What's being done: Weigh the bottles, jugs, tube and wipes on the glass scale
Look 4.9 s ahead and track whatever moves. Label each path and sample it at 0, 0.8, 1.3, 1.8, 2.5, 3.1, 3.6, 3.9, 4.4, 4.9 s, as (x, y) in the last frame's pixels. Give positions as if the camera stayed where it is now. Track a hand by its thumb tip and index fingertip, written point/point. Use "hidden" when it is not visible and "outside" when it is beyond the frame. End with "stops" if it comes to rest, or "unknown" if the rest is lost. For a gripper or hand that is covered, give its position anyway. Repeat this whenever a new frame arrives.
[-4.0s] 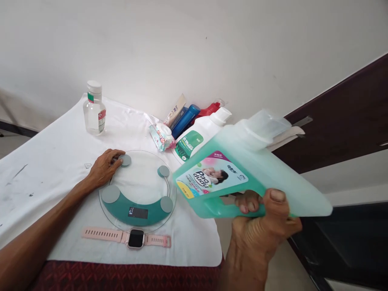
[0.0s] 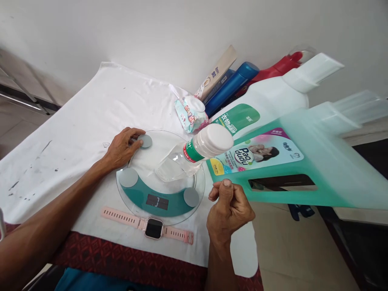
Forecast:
small clear bottle with white cap: (188, 156) (174, 142) (210, 182) (248, 205) (240, 210) stops
pack of wet wipes: (191, 114) (191, 114) (191, 114) (191, 114) (191, 114) (191, 114) (191, 114) (191, 114) (184, 112) (168, 130)
left hand: (142, 141)/(145, 135) (140, 140)/(144, 135) (138, 141)/(142, 136) (139, 142)/(142, 136) (138, 142)/(142, 135) (138, 140)/(141, 134) (134, 137)/(136, 132) (131, 135)/(133, 132) (130, 136)/(135, 136) (129, 134)/(135, 136)
right hand: (226, 180)/(213, 188) (145, 140)/(169, 131) (191, 171)/(208, 165) (232, 191)/(262, 189) (189, 177)/(199, 171) (387, 210)/outside outside (267, 98)/(317, 86) (177, 114)/(195, 107) (159, 132)/(185, 118)

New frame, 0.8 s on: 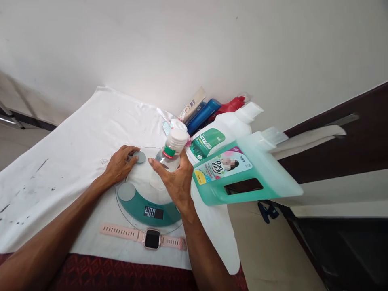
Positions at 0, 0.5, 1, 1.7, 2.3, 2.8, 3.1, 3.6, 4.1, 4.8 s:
small clear bottle with white cap: (169, 158) (198, 187) (225, 205) (221, 204) stops
pack of wet wipes: (175, 126) (175, 126) (175, 126) (175, 126) (175, 126) (175, 126) (175, 126) (171, 131) (163, 148) (156, 175)
left hand: (137, 156)/(139, 151) (136, 157)/(138, 152) (136, 157)/(138, 152) (135, 157)/(138, 151) (135, 156)/(137, 150) (132, 154)/(132, 149) (129, 152)/(129, 148) (126, 153)/(130, 152) (126, 150)/(130, 152) (126, 149)/(130, 154)
right hand: (148, 157)/(165, 149) (185, 180)/(196, 175) (214, 194)/(233, 192) (183, 185)/(191, 179) (292, 195)/(303, 203) (311, 178)/(323, 184) (225, 134)/(247, 129) (166, 133)/(180, 127) (157, 150)/(176, 139) (177, 190)/(191, 181)

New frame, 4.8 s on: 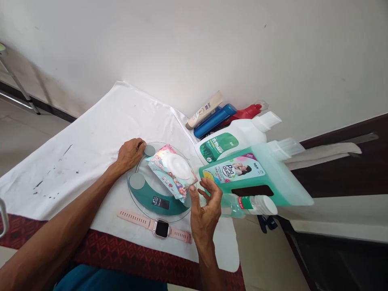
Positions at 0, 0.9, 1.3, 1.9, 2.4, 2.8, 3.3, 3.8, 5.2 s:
small clear bottle with white cap: (238, 205) (238, 205) (238, 205) (238, 205) (238, 205) (238, 205) (238, 205) (242, 204) (183, 150)
pack of wet wipes: (172, 171) (172, 169) (173, 171) (168, 118) (140, 99) (140, 94) (142, 97) stops
right hand: (192, 187)/(204, 180) (166, 176)/(190, 161) (172, 172)/(184, 169) (163, 115)/(177, 116) (138, 94)/(150, 92) (137, 101)/(155, 97) (265, 207)/(342, 228) (251, 190)/(249, 189) (208, 171)/(204, 169)

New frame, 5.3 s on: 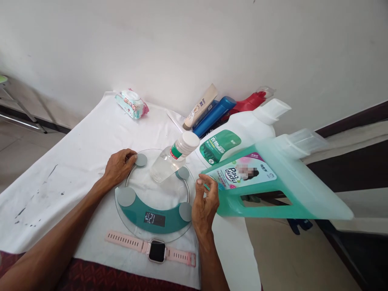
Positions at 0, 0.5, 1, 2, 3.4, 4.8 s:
green detergent jug: (267, 182) (267, 182) (267, 182) (267, 182) (267, 182) (296, 186)
small clear bottle with white cap: (172, 158) (172, 158) (172, 159) (174, 156) (154, 98) (154, 98)
right hand: (201, 180)/(200, 176) (198, 179)/(199, 177) (168, 167)/(179, 156) (161, 151)/(173, 143) (149, 112)/(164, 103) (368, 224)/(351, 249)

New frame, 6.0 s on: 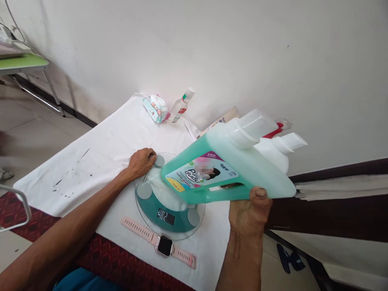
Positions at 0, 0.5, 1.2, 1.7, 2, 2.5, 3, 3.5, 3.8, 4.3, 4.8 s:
green detergent jug: (221, 167) (225, 165) (230, 166) stops
right hand: (254, 183)/(244, 176) (234, 192)/(227, 183) (229, 187)/(212, 191) (227, 186)/(212, 190) (226, 186)/(213, 191) (222, 185)/(213, 190) (217, 183)/(211, 185) (214, 183)/(211, 184) (214, 183)/(211, 184) (214, 183)/(211, 184) (218, 189)/(214, 189)

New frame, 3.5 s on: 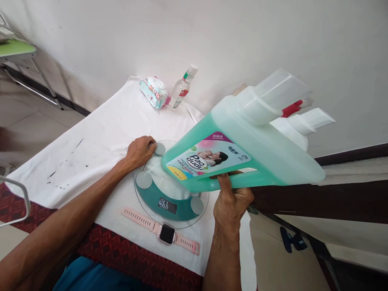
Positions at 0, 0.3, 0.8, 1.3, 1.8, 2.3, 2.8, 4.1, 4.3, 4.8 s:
green detergent jug: (235, 148) (235, 149) (237, 149) (238, 149) (233, 153) (225, 111) (186, 93) stops
white detergent jug with green label: (293, 133) (293, 133) (293, 133) (293, 133) (293, 133) (293, 133) (293, 133) (263, 145) (266, 149) (290, 180)
right hand: (219, 170)/(216, 171) (219, 169)/(216, 171) (219, 170)/(216, 171) (224, 176)/(219, 176) (254, 168)/(243, 180) (241, 105)/(239, 131) (197, 79)/(196, 98) (287, 149)/(276, 161) (285, 148)/(279, 167) (360, 198)/(327, 221)

